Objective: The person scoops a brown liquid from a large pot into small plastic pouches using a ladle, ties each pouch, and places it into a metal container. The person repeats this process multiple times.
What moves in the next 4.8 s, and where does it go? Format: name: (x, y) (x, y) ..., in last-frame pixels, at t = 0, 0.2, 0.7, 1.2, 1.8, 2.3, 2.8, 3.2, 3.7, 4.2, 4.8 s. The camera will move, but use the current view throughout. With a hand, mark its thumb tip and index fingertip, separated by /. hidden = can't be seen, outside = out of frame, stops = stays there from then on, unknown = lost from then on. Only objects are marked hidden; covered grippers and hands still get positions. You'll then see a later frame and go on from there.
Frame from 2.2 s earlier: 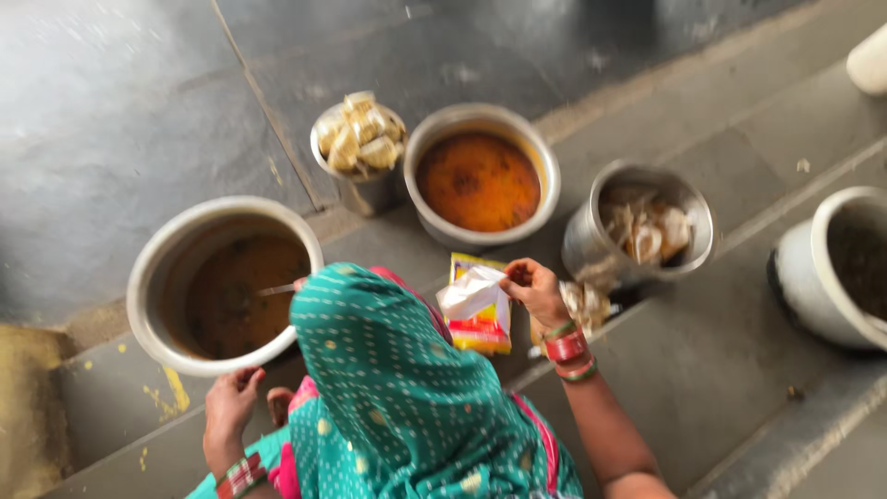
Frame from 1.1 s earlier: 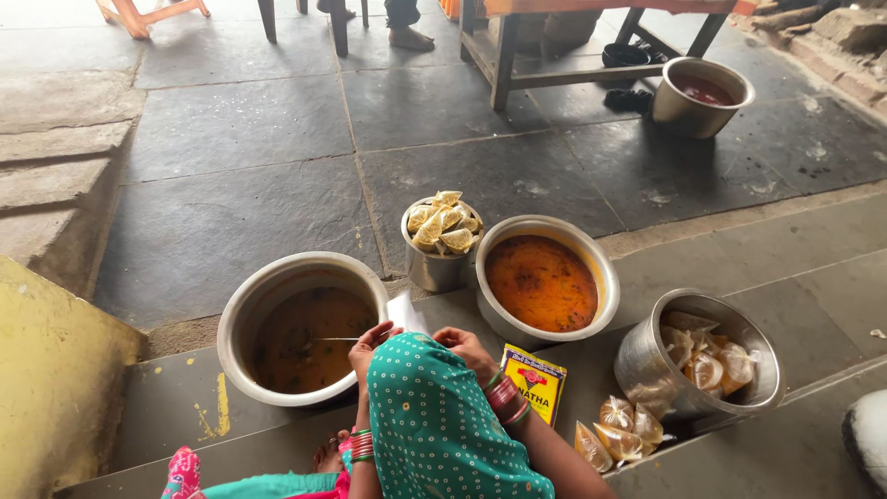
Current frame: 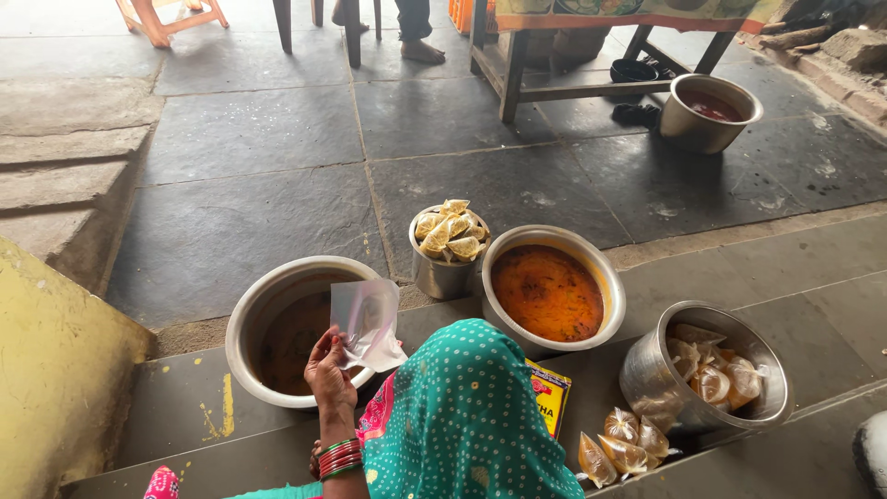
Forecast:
small clear plastic pouch: (367, 323) (370, 330) (377, 348) (360, 359) (343, 356) (335, 333) (341, 346) (349, 366) (342, 358) (349, 364) (349, 371)
left hand: (338, 338)/(333, 329) (339, 340)/(335, 330) (336, 332)/(336, 325) (322, 341)/(321, 332) (307, 365)/(308, 364) (317, 352)/(316, 359) (333, 356)/(317, 354) (342, 365)/(338, 363) (329, 358)/(323, 373) (322, 374)/(309, 366) (325, 368)/(329, 360)
right hand: (513, 411)/(517, 400) (520, 399)/(523, 386) (503, 289)/(492, 251) (372, 327)/(368, 322) (373, 320)/(372, 323) (340, 362)/(338, 342) (354, 341)/(349, 337) (357, 349)/(348, 349) (349, 361)/(349, 343) (374, 335)/(370, 325) (363, 349)/(362, 343)

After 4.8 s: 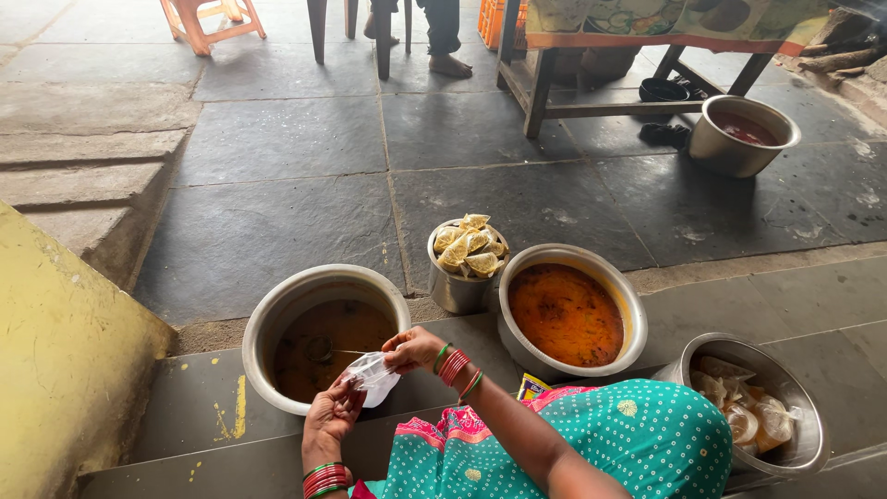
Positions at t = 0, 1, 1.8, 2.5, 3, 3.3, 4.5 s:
small clear plastic pouch: (370, 377) (365, 389) (270, 419) (263, 426) (253, 422) (241, 427) (273, 388)
long-handled steel ladle: (356, 352) (356, 352) (349, 361) (364, 337) (353, 346) (364, 345) (337, 346)
left hand: (347, 373)/(351, 365) (333, 394)/(350, 375) (237, 415)/(246, 420) (212, 427)/(233, 431) (206, 432)/(214, 436) (207, 434)/(213, 438) (283, 392)/(253, 392)
right hand: (385, 356)/(384, 350) (379, 369)/(377, 350) (373, 370)/(377, 358) (387, 344)/(391, 350) (390, 352)/(390, 351) (393, 354)/(397, 357) (406, 355)/(401, 354)

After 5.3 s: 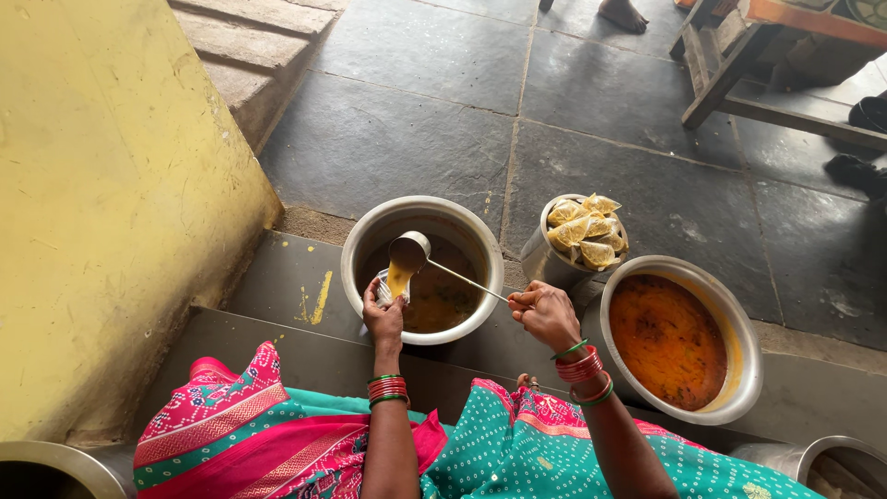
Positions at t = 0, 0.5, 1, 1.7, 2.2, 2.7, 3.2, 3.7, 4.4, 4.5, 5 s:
small clear plastic pouch: (392, 290) (393, 287) (390, 284) (421, 302) (437, 317) (447, 321) (452, 320) (452, 313) (458, 334) (456, 279) (444, 339)
long-handled steel ladle: (460, 276) (451, 282) (466, 268) (454, 301) stops
left hand: (403, 292)/(379, 273) (403, 289)/(376, 271) (399, 291)/(374, 272) (421, 309)/(412, 281) (423, 310)/(426, 295) (424, 306)/(429, 299) (433, 305)/(435, 303) (434, 308)/(436, 304) (436, 306)/(441, 304) (438, 305)/(443, 303) (423, 324)/(429, 323)
right hand: (514, 311)/(510, 299) (511, 309)/(498, 303) (518, 303)/(513, 293) (447, 300)/(454, 272) (467, 300)/(463, 295) (481, 296)/(478, 294) (480, 297)/(478, 287) (474, 301)/(470, 301) (475, 303)/(468, 302) (477, 300)/(465, 300) (461, 318)/(456, 321)

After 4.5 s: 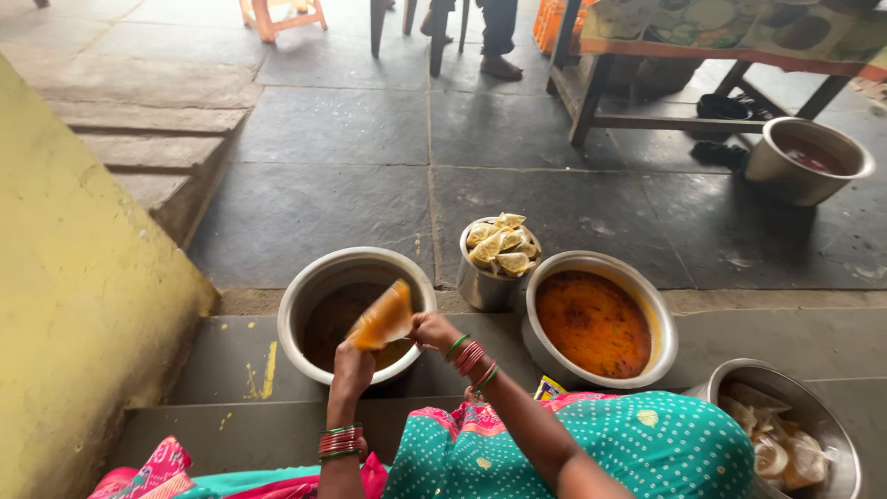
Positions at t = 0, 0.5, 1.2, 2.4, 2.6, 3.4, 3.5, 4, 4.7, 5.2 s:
small clear plastic pouch: (384, 317) (387, 377) (388, 353) (392, 356) (377, 361) (398, 387) (401, 386) (422, 374) stops
left hand: (371, 345)/(376, 342) (364, 368)/(370, 366) (377, 349)/(381, 362) (381, 359)/(387, 364) (375, 343)/(380, 352) (391, 367)/(390, 363) (394, 366)/(389, 358) (407, 357)/(403, 348) stops
right hand: (409, 331)/(397, 334) (399, 352)/(394, 357) (404, 324)/(400, 319) (398, 352)/(396, 343) (389, 369)/(388, 369) (395, 355)/(392, 353) (396, 356)/(393, 351) (404, 342)/(402, 342) stops

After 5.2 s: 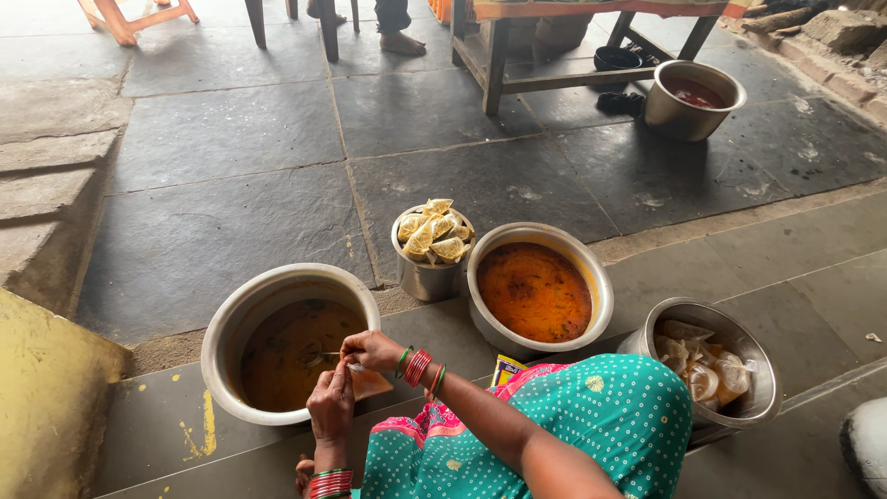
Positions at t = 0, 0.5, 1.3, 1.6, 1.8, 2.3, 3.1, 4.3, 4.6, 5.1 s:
small clear plastic pouch: (367, 381) (348, 375) (334, 379) (334, 378) (331, 383) (341, 363) (350, 368) (358, 389) (358, 392) (365, 377)
left hand: (347, 371)/(343, 359) (339, 368)/(339, 362) (327, 367)/(330, 367) (323, 370)/(321, 371) (317, 371)/(320, 371) (335, 361)/(334, 360) (339, 363)/(348, 372) (343, 367)/(352, 365) (348, 366)/(343, 364) (347, 365)/(344, 357)
right hand: (343, 361)/(341, 356) (346, 378)/(342, 363) (336, 377)/(336, 369) (333, 380)/(339, 373) (330, 380)/(331, 369) (341, 351)/(343, 346) (357, 341)/(354, 340) (338, 362)/(338, 361) (348, 357)/(338, 357) (342, 352)/(344, 353)

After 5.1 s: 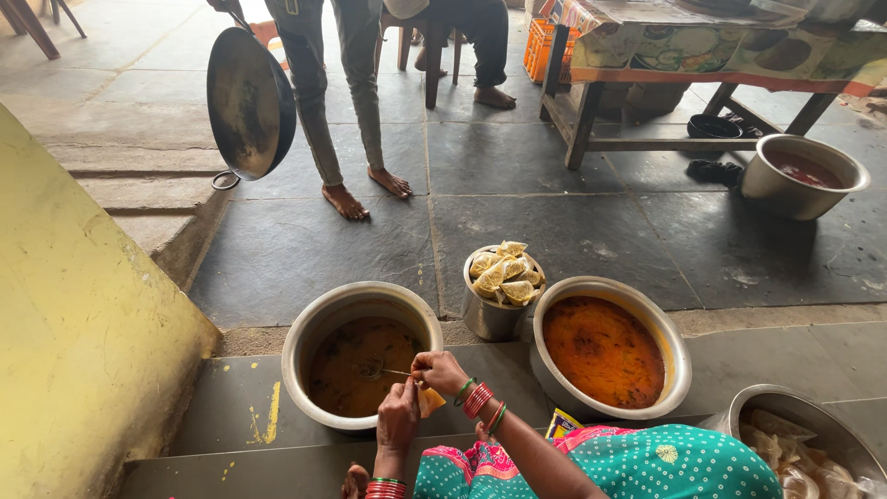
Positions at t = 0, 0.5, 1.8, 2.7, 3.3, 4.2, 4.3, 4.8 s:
small clear plastic pouch: (428, 401) (408, 399) (390, 402) stops
left hand: (415, 386)/(413, 377) (404, 384)/(401, 383) (372, 388)/(374, 381) (374, 381)/(375, 375) (376, 384)/(377, 380) stops
right hand: (411, 372)/(413, 374) (408, 391)/(402, 374) (398, 391)/(399, 385) stops

